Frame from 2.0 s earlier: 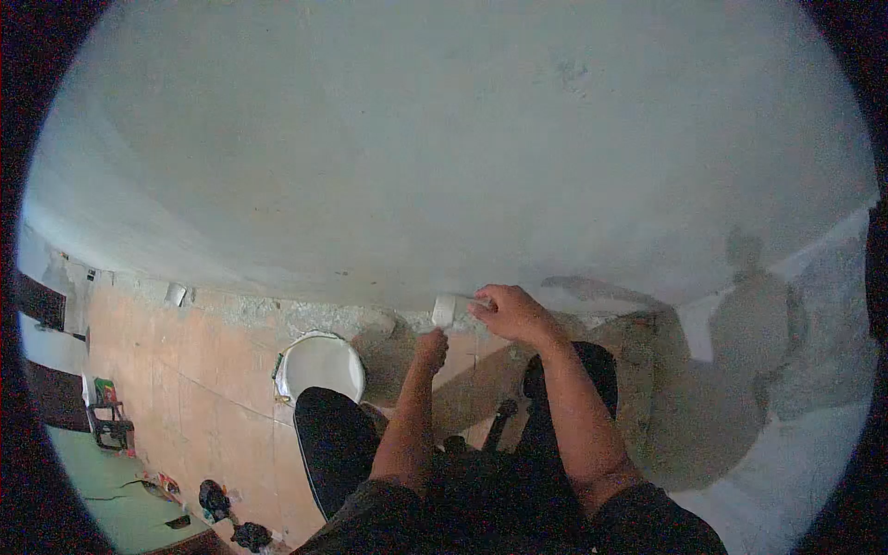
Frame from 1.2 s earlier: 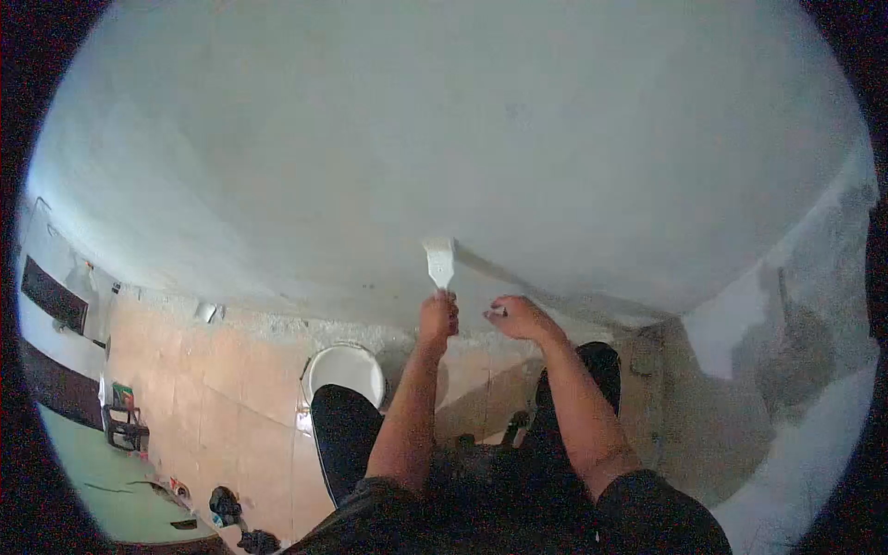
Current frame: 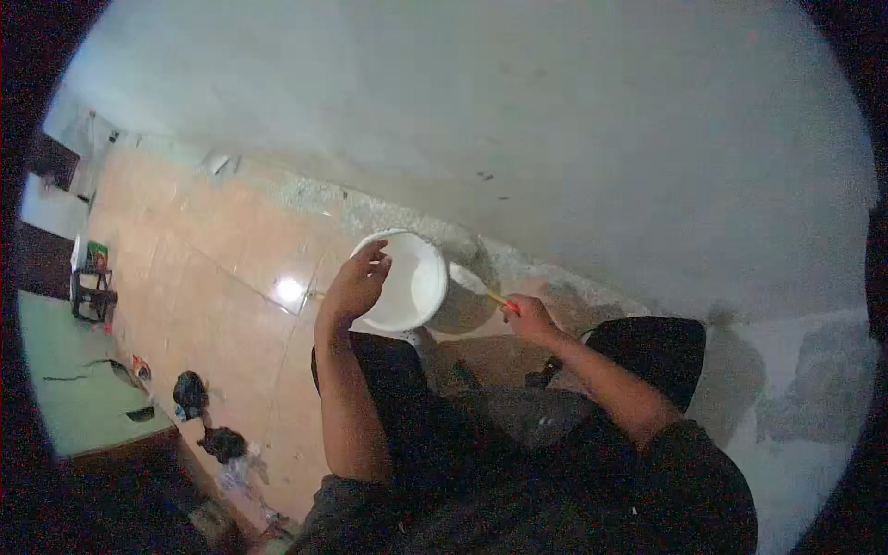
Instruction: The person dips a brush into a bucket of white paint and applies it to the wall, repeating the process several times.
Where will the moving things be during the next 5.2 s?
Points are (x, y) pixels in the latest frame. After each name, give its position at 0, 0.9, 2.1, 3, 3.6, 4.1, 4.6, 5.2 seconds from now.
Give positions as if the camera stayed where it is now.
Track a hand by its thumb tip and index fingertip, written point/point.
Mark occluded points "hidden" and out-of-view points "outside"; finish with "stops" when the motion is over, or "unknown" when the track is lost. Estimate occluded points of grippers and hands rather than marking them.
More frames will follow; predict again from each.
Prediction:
paintbrush with yellow and orange handle: (486, 291) hidden (416, 302) (436, 294) (444, 300) (497, 277) (577, 249) (604, 258)
left hand: (387, 258)/(383, 243) (365, 246)/(359, 236) (376, 251)/(369, 242) unknown
right hand: (505, 305)/(506, 307) (408, 277)/(414, 276) (422, 309)/(425, 306) (452, 312)/(454, 305) (458, 320)/(461, 313) (503, 309)/(501, 303) (571, 285)/(556, 291) (600, 293)/(583, 296)

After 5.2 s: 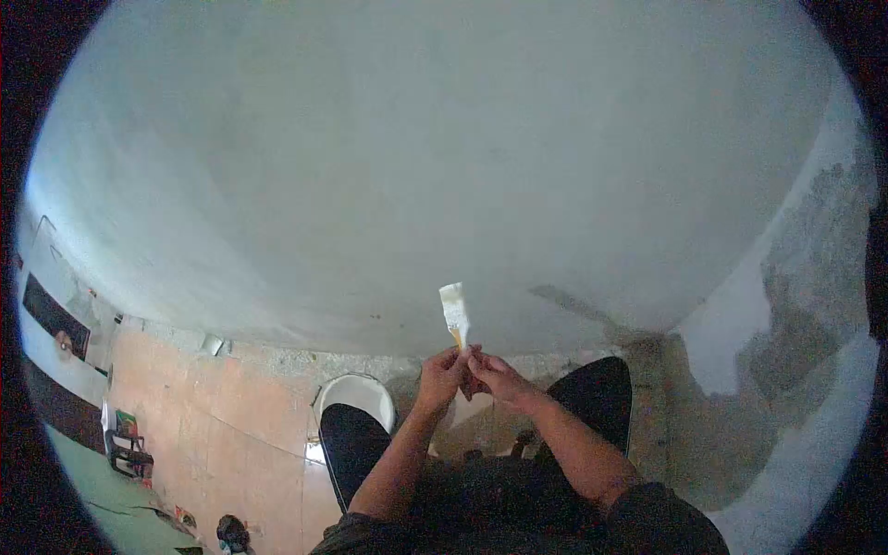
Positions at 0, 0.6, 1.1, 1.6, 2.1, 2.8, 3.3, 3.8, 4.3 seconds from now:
paintbrush with yellow and orange handle: (459, 332) (489, 337) (428, 254) (446, 293) (357, 139) (451, 311) (391, 202) (450, 293) (409, 213)
left hand: (466, 349)/(478, 353) (420, 338)/(418, 324) (375, 313)/(380, 297) (384, 324)/(389, 307) (381, 333)/(388, 316) (390, 325)/(397, 310) (404, 324)/(412, 308) stops
right hand: (470, 360)/(463, 368) (490, 358)/(482, 359) (429, 271)/(422, 285) (448, 303)/(438, 325) (364, 142)/(365, 190) (447, 323)/(444, 347) (397, 201)/(396, 243) (447, 309)/(444, 327) (414, 217)/(411, 255)

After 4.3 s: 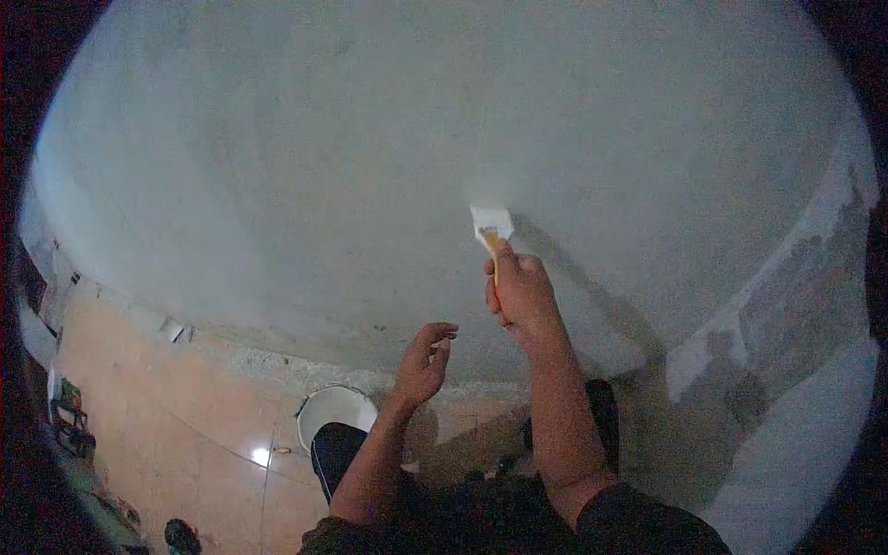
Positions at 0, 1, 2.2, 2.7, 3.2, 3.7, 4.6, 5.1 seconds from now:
paintbrush with yellow and orange handle: (494, 241) (474, 327) (502, 353) (479, 320) (479, 327) (484, 258) (478, 366) (487, 311)
left hand: (446, 342)/(453, 330) (431, 340)/(436, 329) (507, 371)/(508, 382) (483, 332)/(487, 350) (487, 335)/(490, 350) (484, 271)/(492, 293) (481, 371)/(484, 382) (490, 322)/(492, 343)
right hand: (500, 247)/(488, 281) (477, 329)/(467, 345) (509, 373)/(503, 378) (516, 362)/(520, 363) (516, 361)/(522, 359) (518, 372)/(524, 372) (514, 360)/(519, 353) (517, 366)/(522, 356)

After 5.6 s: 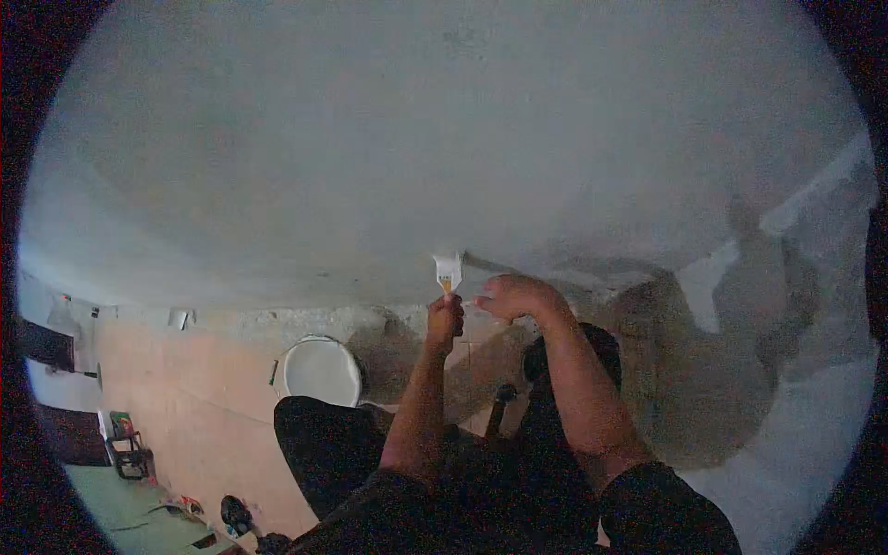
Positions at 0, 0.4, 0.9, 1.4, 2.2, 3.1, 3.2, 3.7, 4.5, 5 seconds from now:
paintbrush with yellow and orange handle: (448, 282) (453, 305) (387, 270) (410, 276) (390, 285) (383, 274) (390, 281) (349, 258) (388, 275) (263, 201)
left hand: (450, 290)/(458, 304) (454, 306)/(461, 318) (385, 285)/(404, 302) (418, 284)/(423, 300) (393, 296)/(400, 308) (380, 279)/(393, 299) (389, 287)/(403, 306) (348, 265)/(359, 284) (389, 282)/(404, 303) (263, 222)/(293, 253)
right hand: (474, 304)/(492, 295) (473, 302)/(488, 290) (468, 312)/(486, 296) (447, 312)/(467, 297) (420, 312)/(440, 296) (427, 315)/(448, 305) (423, 318)/(444, 306) (430, 320)/(448, 302) (446, 346)/(455, 323) (436, 336)/(439, 316)

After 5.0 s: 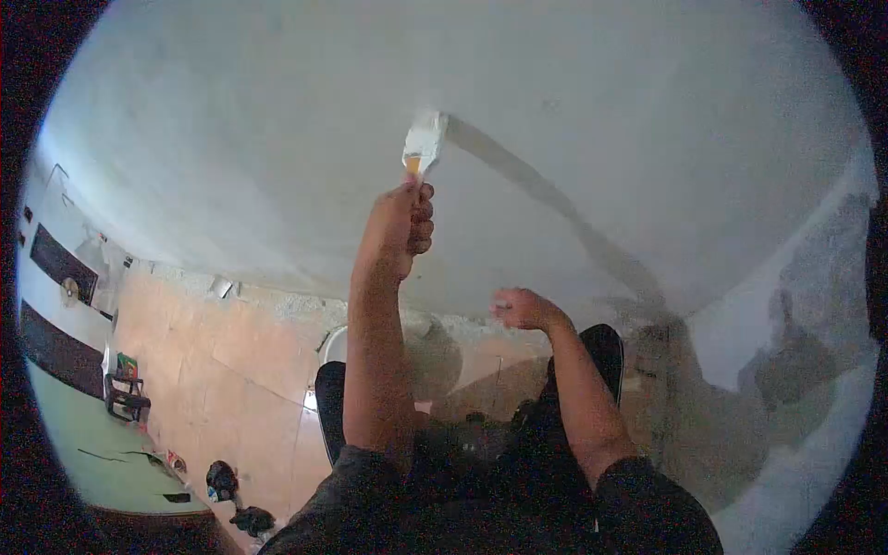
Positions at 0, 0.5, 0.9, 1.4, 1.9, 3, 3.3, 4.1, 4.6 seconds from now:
paintbrush with yellow and orange handle: (418, 164) (454, 265) (467, 290) (436, 267) (403, 303) hidden hidden hidden hidden
left hand: (413, 177)/(428, 202) (460, 275)/(465, 286) (470, 305)/(469, 313) (435, 281)/(447, 295) (406, 326)/(412, 332) (310, 343)/(311, 340) (311, 339)/(311, 336) (315, 337)/(316, 335) (318, 335)/(319, 333)
right hand: (491, 315)/(494, 304) (491, 289)/(496, 279) (490, 293)/(493, 282) (457, 330)/(459, 334) (417, 340)/(415, 343) (372, 362)/(378, 360) (375, 362)/(380, 360) (386, 379)/(387, 376) (392, 379)/(391, 377)

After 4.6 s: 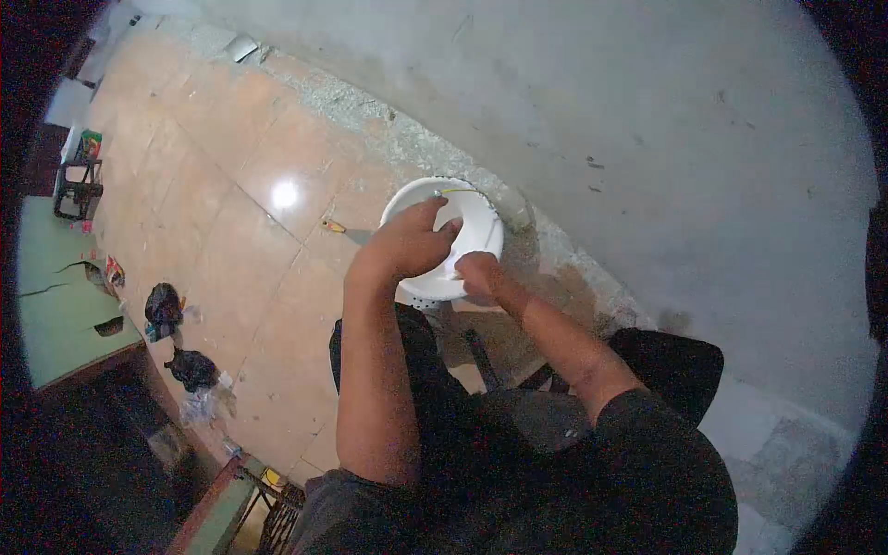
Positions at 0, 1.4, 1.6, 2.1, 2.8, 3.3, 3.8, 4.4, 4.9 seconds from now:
paintbrush with yellow and orange handle: hidden (483, 279) (487, 285) (556, 289) (616, 298) (621, 278) (597, 268) (665, 281) (625, 251)
left hand: (455, 223)/(437, 205) (482, 218)/(464, 201) unknown
right hand: (469, 281)/(467, 276) (500, 308)/(503, 291) (502, 314)/(502, 298) (553, 321)/(547, 316) (598, 325)/(596, 318) (613, 289)/(613, 285) (597, 273)/(582, 273) (663, 290)/(641, 288) (624, 257)/(608, 262)

